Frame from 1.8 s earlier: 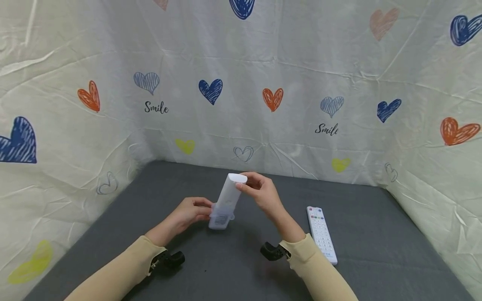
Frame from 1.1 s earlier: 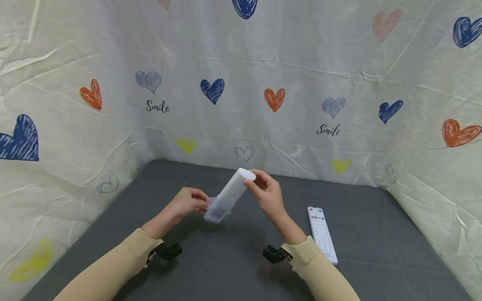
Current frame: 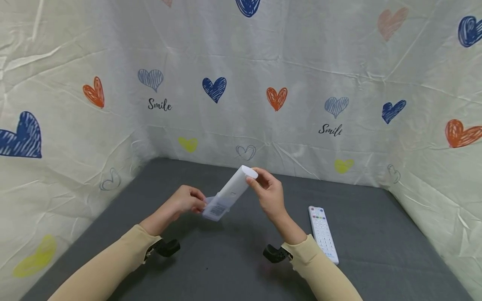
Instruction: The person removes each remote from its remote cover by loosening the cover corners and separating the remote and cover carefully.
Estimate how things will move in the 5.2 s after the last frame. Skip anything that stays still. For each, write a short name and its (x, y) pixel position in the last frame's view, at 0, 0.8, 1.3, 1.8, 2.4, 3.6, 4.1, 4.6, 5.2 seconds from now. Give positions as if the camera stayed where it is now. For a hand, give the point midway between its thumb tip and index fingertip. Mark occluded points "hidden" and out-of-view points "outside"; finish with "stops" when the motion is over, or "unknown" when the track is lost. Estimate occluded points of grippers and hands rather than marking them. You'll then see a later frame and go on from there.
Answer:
translucent silicone remote cover: (215, 208) (215, 209) (218, 206) (217, 208) (217, 207) (216, 209) (214, 208) (213, 202) (209, 192)
left hand: (194, 202) (199, 197) (198, 200) (194, 204) (194, 204) (193, 207) (192, 204) (194, 196) (190, 190)

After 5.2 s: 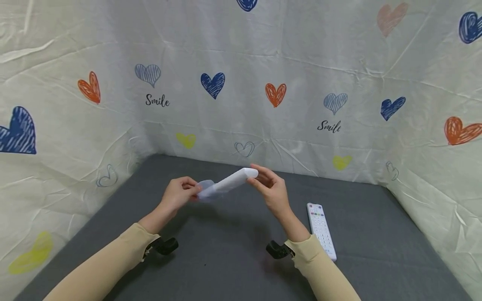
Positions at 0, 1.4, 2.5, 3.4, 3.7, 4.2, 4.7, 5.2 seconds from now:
white remote control: (233, 181) (221, 197) (217, 199) (217, 203) (218, 205) (220, 206) stops
translucent silicone remote cover: (207, 189) (200, 179) stops
left hand: (188, 187) (179, 173) stops
right hand: (236, 173) (226, 202) (220, 211) (219, 216) (221, 218) (223, 219) stops

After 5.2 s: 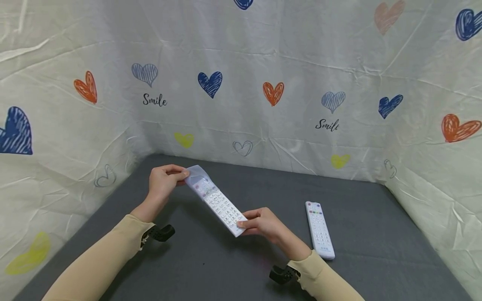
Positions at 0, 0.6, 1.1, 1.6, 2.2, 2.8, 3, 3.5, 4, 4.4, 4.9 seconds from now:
white remote control: (220, 207) (221, 209) (221, 209) (222, 210) (222, 211) (222, 212) (222, 212) (222, 213) stops

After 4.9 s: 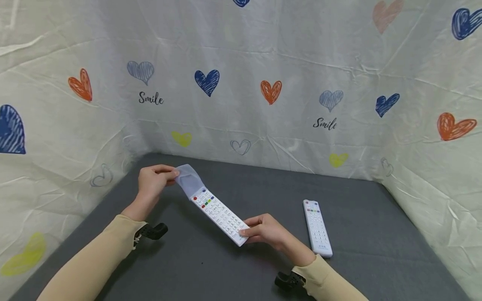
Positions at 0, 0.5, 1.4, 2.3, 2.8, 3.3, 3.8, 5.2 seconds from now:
white remote control: (221, 216) (224, 214) (234, 211) (239, 209) (239, 208) (235, 210) (231, 213) (226, 211)
translucent silicone remote cover: (189, 180) (180, 179) (185, 186) (194, 193) (199, 198) (202, 202) stops
left hand: (165, 169) (158, 167) (165, 173) (177, 178) (184, 182) (190, 185) (190, 187) (187, 189)
right hand: (225, 228) (228, 225) (227, 225) (227, 224) (225, 224) (222, 224) (222, 224) (215, 227)

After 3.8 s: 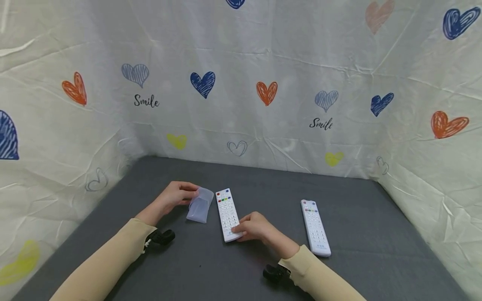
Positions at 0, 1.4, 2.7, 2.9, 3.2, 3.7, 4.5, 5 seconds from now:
white remote control in translucent cover: (315, 227) (315, 227) (315, 227) (315, 227) (315, 227) (315, 227) (314, 227) (313, 213)
left hand: (188, 189) (185, 191) (253, 188) (267, 198) (280, 209) (291, 222) (291, 223) (289, 213)
right hand: (220, 226) (213, 229) (286, 198) (299, 202) (305, 207) (304, 220) (302, 221) (301, 208)

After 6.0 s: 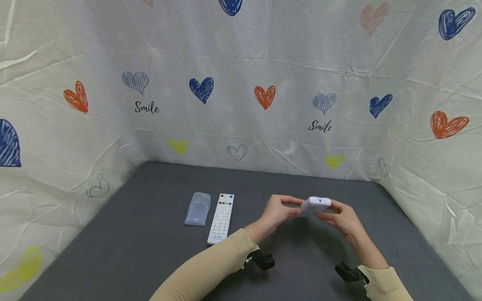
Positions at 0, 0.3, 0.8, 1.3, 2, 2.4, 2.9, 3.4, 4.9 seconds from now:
white remote control in translucent cover: (314, 207) (311, 212) (307, 223) (306, 230) (305, 235) (304, 235) (304, 234) (304, 235) (305, 217)
left hand: (287, 205) (285, 206) (283, 210) (282, 218) (280, 223) (280, 220) (279, 211) (279, 206) (286, 186)
right hand: (300, 205) (300, 205) (296, 212) (294, 220) (293, 224) (293, 224) (293, 225) (293, 225) (297, 207)

